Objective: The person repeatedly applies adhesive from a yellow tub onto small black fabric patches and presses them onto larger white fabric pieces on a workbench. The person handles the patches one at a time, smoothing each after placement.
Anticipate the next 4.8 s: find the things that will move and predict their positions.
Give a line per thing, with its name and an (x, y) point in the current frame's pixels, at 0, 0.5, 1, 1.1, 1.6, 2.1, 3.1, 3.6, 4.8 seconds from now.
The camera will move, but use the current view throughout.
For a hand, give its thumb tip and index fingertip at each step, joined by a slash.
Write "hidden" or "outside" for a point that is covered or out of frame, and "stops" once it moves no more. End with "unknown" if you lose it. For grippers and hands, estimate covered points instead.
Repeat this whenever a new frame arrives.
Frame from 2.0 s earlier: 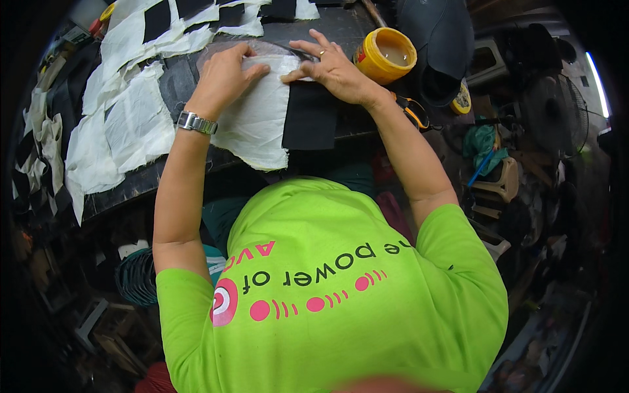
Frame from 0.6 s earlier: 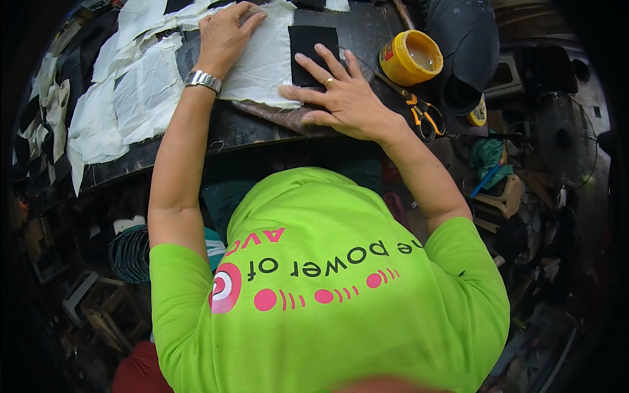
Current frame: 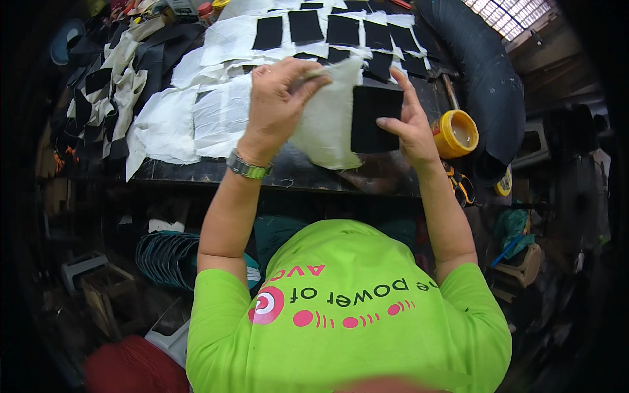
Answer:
white fabric piece with black patch: (339, 116) (210, 45) (210, 51) stops
white fabric piece with black patch: (222, 118) (222, 118) (222, 118) (222, 118) (229, 108) (224, 104) (257, 54) (336, 127) (348, 145)
left hand: (325, 82)/(319, 70) (197, 129)/(191, 119) (192, 139)/(188, 130) (201, 134)/(195, 125) (245, 134)/(242, 122) (255, 144)/(246, 141) (262, 125)/(249, 105) (236, 109)/(232, 100) (316, 199)/(327, 171)
right hand: (379, 123)/(391, 68) (234, 29)/outside (263, 150)/(213, 131) (270, 146)/(229, 130) (255, 110)/(244, 74) (248, 94)/(247, 57) (292, 40)/(321, 1) (392, 94)/(398, 67) (453, 143)/(460, 137)

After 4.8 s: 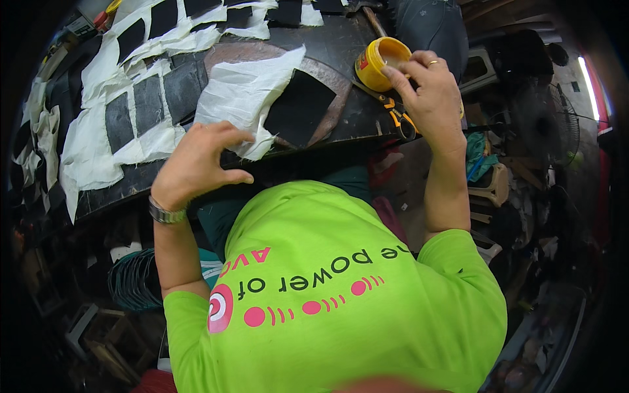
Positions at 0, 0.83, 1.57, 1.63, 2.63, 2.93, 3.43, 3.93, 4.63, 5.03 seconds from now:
white fabric piece with black patch: (263, 103) (264, 116) (268, 120) (268, 121) (272, 87) (262, 83) (261, 85) (256, 82) (245, 82) (74, 68)
left hand: (246, 173)/(248, 139) (239, 76)/(234, 63) (252, 76)/(247, 62) (257, 74)/(251, 62) (267, 55)/(258, 44) (261, 142)/(260, 127) (247, 129)/(246, 118) (210, 147)/(208, 139) (192, 148)/(187, 143) (203, 146)/(197, 142)
right hand: (386, 72)/(394, 64) (320, 102)/(333, 51) (296, 100)/(280, 86) (298, 96)/(281, 88) (282, 136)/(274, 108) (280, 147)/(271, 108) (290, 172)/(273, 146) (305, 83)/(315, 37) (303, 36)/outside unknown

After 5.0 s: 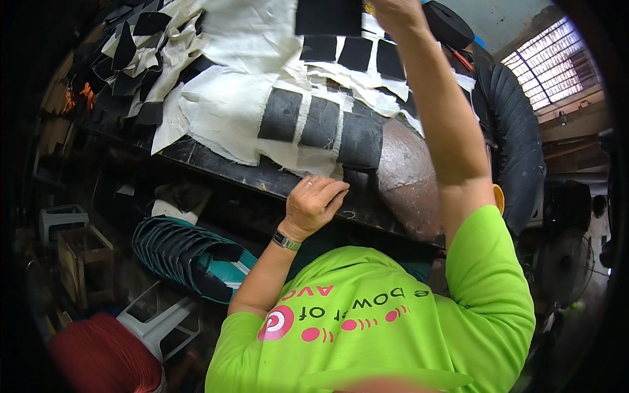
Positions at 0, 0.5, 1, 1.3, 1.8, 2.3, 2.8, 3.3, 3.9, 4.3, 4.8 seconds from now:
white fabric piece with black patch: (275, 25) (248, 44) stops
white fabric piece with black patch: (241, 110) (241, 110) (241, 110) (238, 123) (232, 90) (393, 140) (392, 188) (398, 192) (384, 192) (388, 193) (397, 188)
left hand: (342, 191)/(344, 187) (345, 195)/(345, 189) (318, 180)/(312, 162) (319, 188)/(312, 170) (307, 147)/(267, 112) (276, 124)/(257, 100) (400, 211)/(414, 175) (396, 188)/(406, 161) (392, 168)/(397, 150) (393, 165)/(392, 145) (420, 151)/(414, 139)
right hand: outside (288, 53)/(269, 24) (287, 108)/(250, 98) (295, 131)/(255, 116) (287, 49)/outside (470, 135)/(484, 105) (485, 199)/(488, 192) (499, 196)/(504, 193) (410, 172)/(404, 148) (425, 171)/(404, 160) (508, 196)/(465, 166)

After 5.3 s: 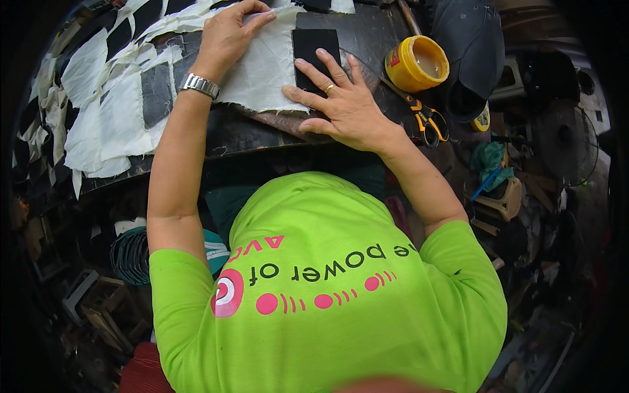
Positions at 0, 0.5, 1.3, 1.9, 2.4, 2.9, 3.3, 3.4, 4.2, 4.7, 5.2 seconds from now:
white fabric piece with black patch: (275, 61) (277, 54) outside outside stops
white fabric piece with black patch: (131, 110) (131, 110) (131, 110) (131, 110) (98, 102) (205, 80) (284, 94) (284, 92) (286, 95) (286, 97) (280, 58)
left hand: (269, 14)/(263, 15) (268, 7)/(263, 2) (251, 32)/(238, 9) (176, 156)/(169, 152) (181, 135)/(155, 125) (151, 119)/(141, 109) (288, 122)/(288, 86) (294, 125)/(292, 86) (283, 72)/(282, 50) (285, 60)/(278, 43) (276, 11)/(268, 6)
right hand: (299, 125)/(286, 92) (345, 101)/(355, 44) outside (194, 116)/(140, 108) (121, 65)/(88, 64) (278, 46)/outside (374, 68)/(387, 36) (400, 58)/(415, 47) (330, 78)/(320, 57) (318, 83)/(306, 65) (351, 69)/(303, 58)

